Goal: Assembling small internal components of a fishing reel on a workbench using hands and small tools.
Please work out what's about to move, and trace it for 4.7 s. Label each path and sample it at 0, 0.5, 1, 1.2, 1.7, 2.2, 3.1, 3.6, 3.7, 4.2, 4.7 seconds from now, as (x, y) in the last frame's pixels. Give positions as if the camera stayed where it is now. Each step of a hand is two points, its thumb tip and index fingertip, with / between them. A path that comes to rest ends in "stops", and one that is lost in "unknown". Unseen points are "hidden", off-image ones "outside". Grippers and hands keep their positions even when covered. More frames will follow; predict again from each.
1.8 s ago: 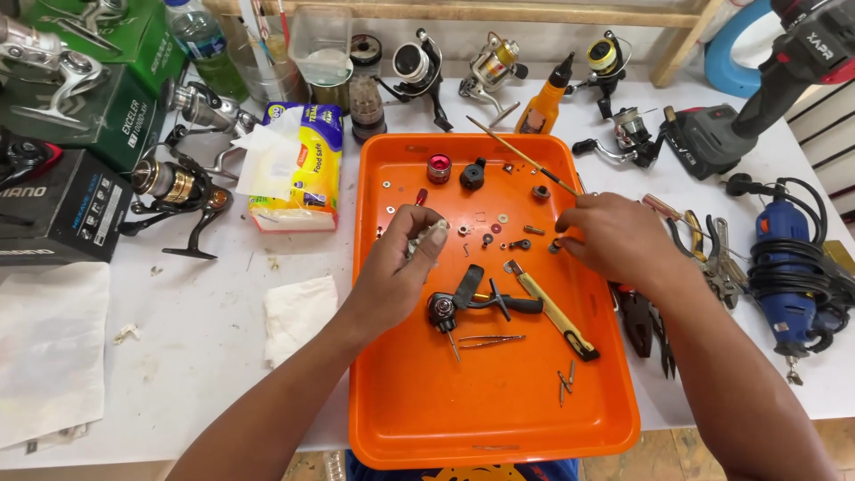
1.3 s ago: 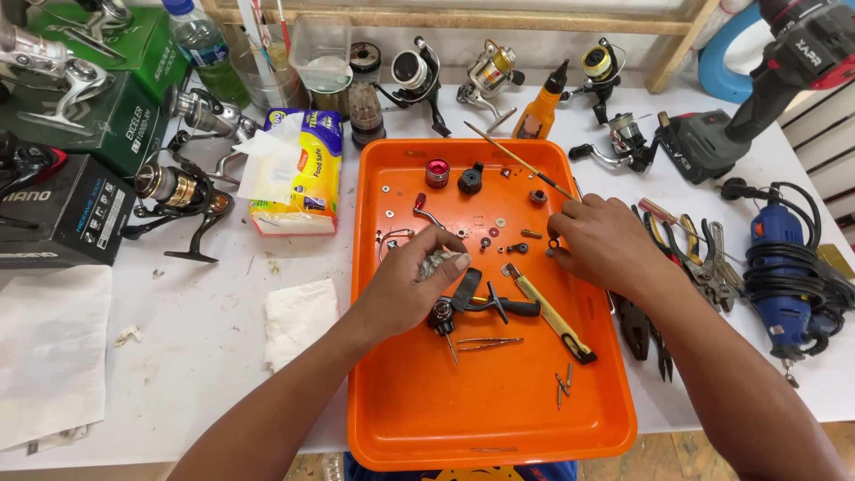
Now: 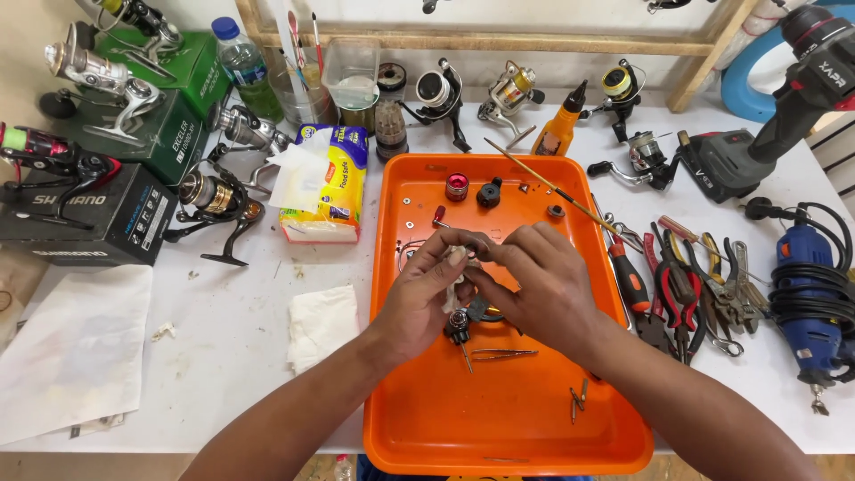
crumpled stained tissue: (454, 274) (476, 264) (520, 262) (510, 253) (504, 250) (502, 260) (510, 271) (520, 261) (533, 249) (501, 283) (517, 289)
small black ring: (491, 253) (485, 248) (480, 243) (485, 249) (487, 251) (488, 254) (495, 272) (488, 254) (478, 247) (489, 271) (498, 281)
left hand: (462, 250)/(477, 242) (486, 260)/(505, 256) (477, 248)/(486, 232) (492, 258)/(490, 239) (488, 260)/(489, 245) (496, 263)/(492, 250) (496, 275)/(495, 270) (484, 265)/(485, 243) (479, 258)/(486, 238) (491, 277)/(494, 256) (499, 285)/(501, 267)
right hand: (470, 264)/(482, 253) (475, 276)/(491, 268) (515, 258)/(525, 236) (518, 243)/(512, 231) (506, 260)/(506, 231) (507, 257)/(498, 249) (507, 272)/(503, 264) (517, 269)/(515, 248) (532, 255)/(534, 236) (503, 278)/(497, 273) (515, 293)/(506, 284)

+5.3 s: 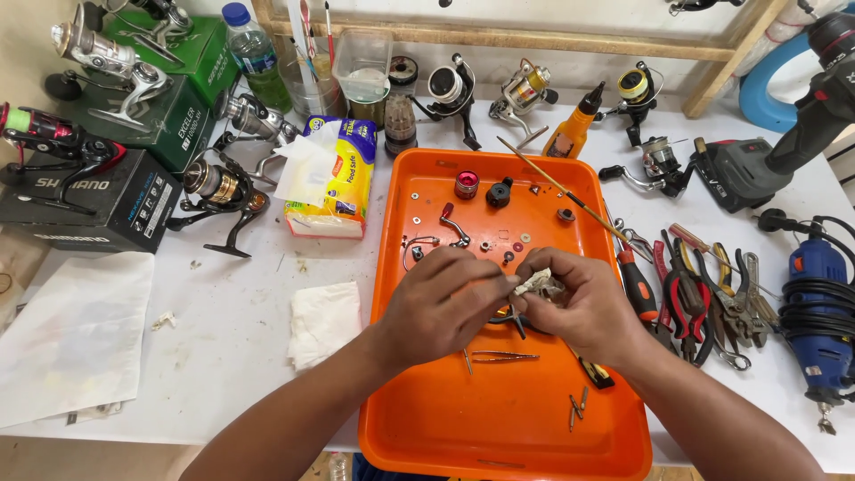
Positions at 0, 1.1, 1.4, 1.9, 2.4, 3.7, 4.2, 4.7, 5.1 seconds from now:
crumpled stained tissue: (534, 285) (546, 274) (511, 287) (518, 288) (525, 292) (520, 287) stops
left hand: (510, 290)/(515, 284) (499, 284)/(502, 262) (501, 296)/(498, 238) (513, 302)/(504, 242) (506, 289)/(504, 265) (507, 296)/(501, 250) (502, 288)/(501, 267) (500, 285)/(498, 273) (491, 271)/(492, 264)
right hand: (520, 307)/(521, 291) (530, 276)/(534, 255) (519, 282)/(508, 278) (525, 281)/(520, 282) (514, 286)/(505, 274) (514, 284)/(509, 278) (518, 286)/(517, 272) (512, 282)/(511, 258) (511, 278)/(505, 259)

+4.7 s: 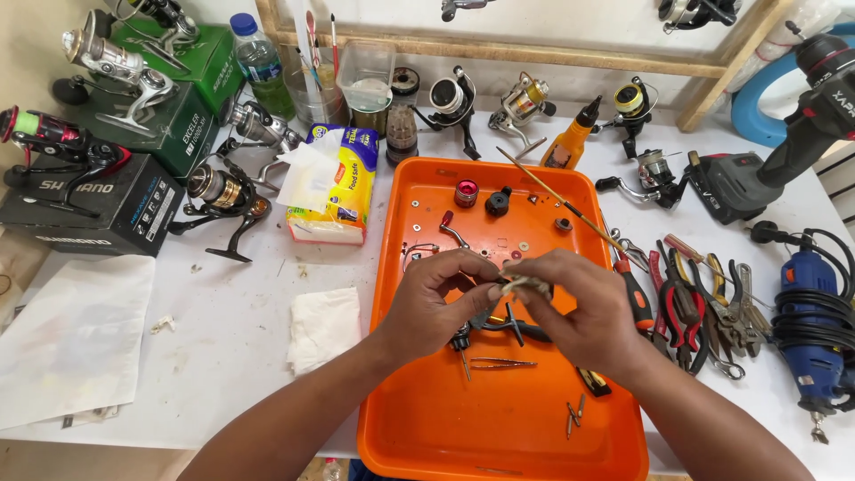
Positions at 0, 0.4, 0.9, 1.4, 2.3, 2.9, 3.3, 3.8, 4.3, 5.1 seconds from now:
crumpled stained tissue: (524, 285) (521, 290) (520, 300) (499, 292) (522, 295) (552, 259) (519, 287) (520, 295) (517, 298) (517, 285)
small black ring: hidden (497, 277) hidden hidden hidden (514, 284) hidden hidden hidden hidden
left hand: (500, 291)/(498, 280) (492, 277)/(492, 271) (506, 292)/(508, 280) (494, 278)/(496, 270) (504, 288)/(518, 279) (501, 283)/(515, 278) (504, 284)/(512, 279) (506, 298)/(511, 302) (505, 297)/(504, 296) (499, 294)/(500, 287)
right hand: (512, 288)/(511, 265) (512, 284)/(506, 266) (508, 295)/(501, 282) (511, 292)/(498, 276) (523, 291)/(512, 277) (540, 262)/(527, 246) (516, 287)/(508, 274) (523, 304)/(525, 297) (525, 302)/(519, 292) (518, 293)/(517, 282)

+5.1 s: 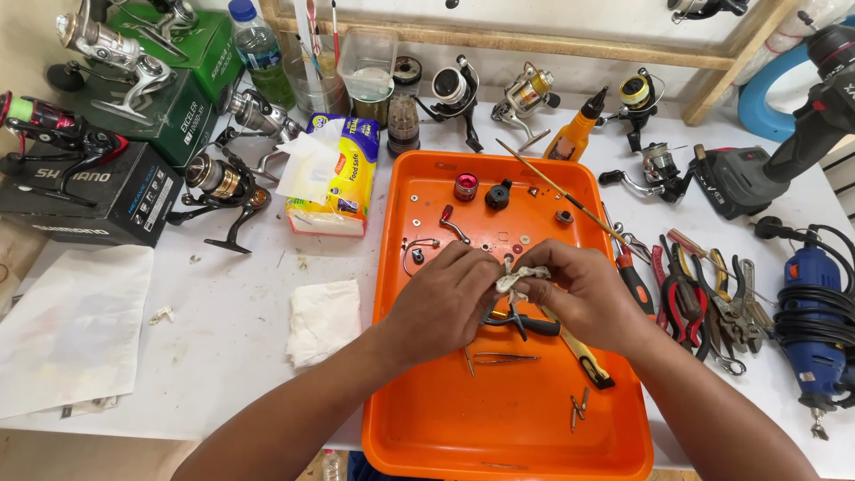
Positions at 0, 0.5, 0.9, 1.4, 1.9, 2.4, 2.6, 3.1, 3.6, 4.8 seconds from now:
crumpled stained tissue: (520, 278) (516, 270) (531, 267) (550, 254) (530, 270) (533, 281) (551, 269) (535, 289) (526, 285) (526, 289)
left hand: (502, 287)/(504, 280) (501, 282)/(500, 272) (498, 271)/(506, 260) (503, 281)/(505, 264) (504, 285)/(509, 272) (507, 284)/(510, 264) (504, 281)/(508, 256) (507, 289)/(510, 266) (506, 285)/(506, 265) (504, 284)/(512, 275)
right hand: (521, 286)/(520, 275) (517, 278)/(513, 270) (532, 269)/(527, 259) (547, 261)/(543, 239) (511, 281)/(510, 277) (527, 270)/(518, 285) (546, 274)/(530, 261) (521, 296)/(517, 280) (524, 281)/(516, 272) (518, 290)/(516, 275)

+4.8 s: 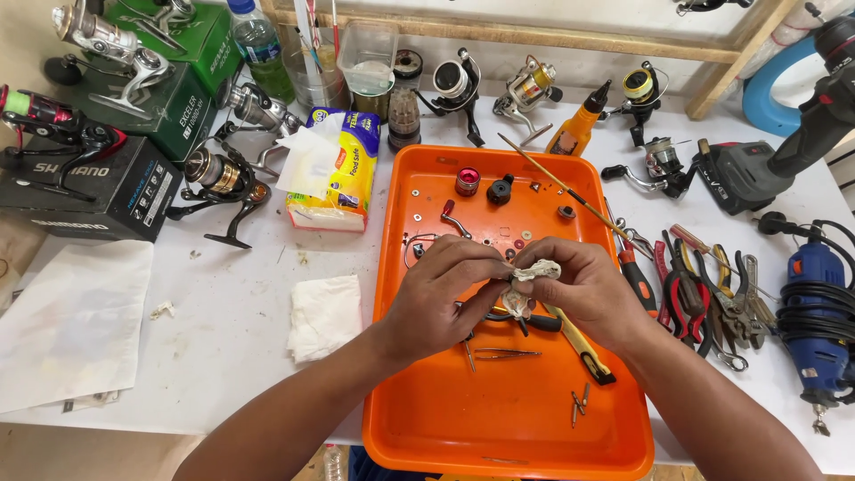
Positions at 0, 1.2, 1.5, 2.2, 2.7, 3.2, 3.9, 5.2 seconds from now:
crumpled stained tissue: (528, 285) (529, 296) (524, 291) (525, 288) (527, 291) (516, 326) (473, 408) (473, 408)
small black ring: hidden (511, 282) hidden hidden hidden (492, 259) (508, 268) (568, 264)
left hand: (506, 280)/(513, 271) (510, 284)/(514, 271) (505, 282)/(513, 268) (501, 276)/(510, 263) (501, 287)/(509, 285) (490, 269)/(494, 248) (503, 278)/(510, 257) (468, 230)/(466, 243)
right hand: (519, 285)/(517, 270) (526, 294)/(522, 287) (522, 289)/(518, 281) (523, 284)/(517, 278) (525, 282)/(514, 277) (522, 321)/(504, 301) (529, 289)/(523, 260) (577, 273)/(573, 261)

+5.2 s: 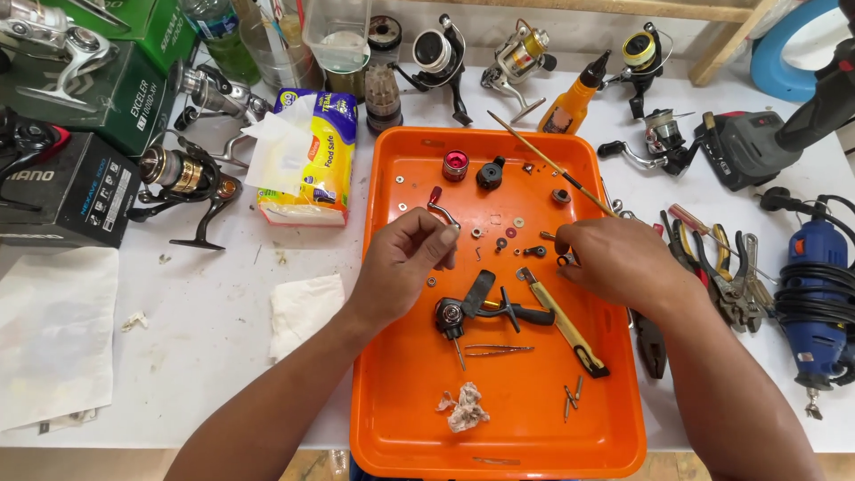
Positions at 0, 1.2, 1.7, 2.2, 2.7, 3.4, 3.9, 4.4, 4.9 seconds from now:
flat black cover plate: (478, 291) (478, 291) (476, 305) hidden hidden (492, 199) stops
round black reel housing: (489, 175) (489, 175) (489, 175) (489, 175) (489, 175) (489, 175) (486, 179) (486, 173) (489, 225)
left hand: (453, 232)/(453, 245) (414, 205)/(418, 204) (423, 214)/(426, 210) (425, 214)/(428, 210) (420, 213)/(425, 208) (424, 207)/(422, 222) (424, 209)/(426, 218) (427, 211)/(429, 223) (479, 277)/(461, 198)
right hand: (571, 268)/(567, 255) (542, 259)/(539, 248) (482, 332)/(476, 306) (524, 238)/(511, 233) (536, 179)/(539, 178) (501, 170)/(502, 161) (487, 196)/(489, 174) (488, 188)/(485, 173) (508, 228)/(500, 217)

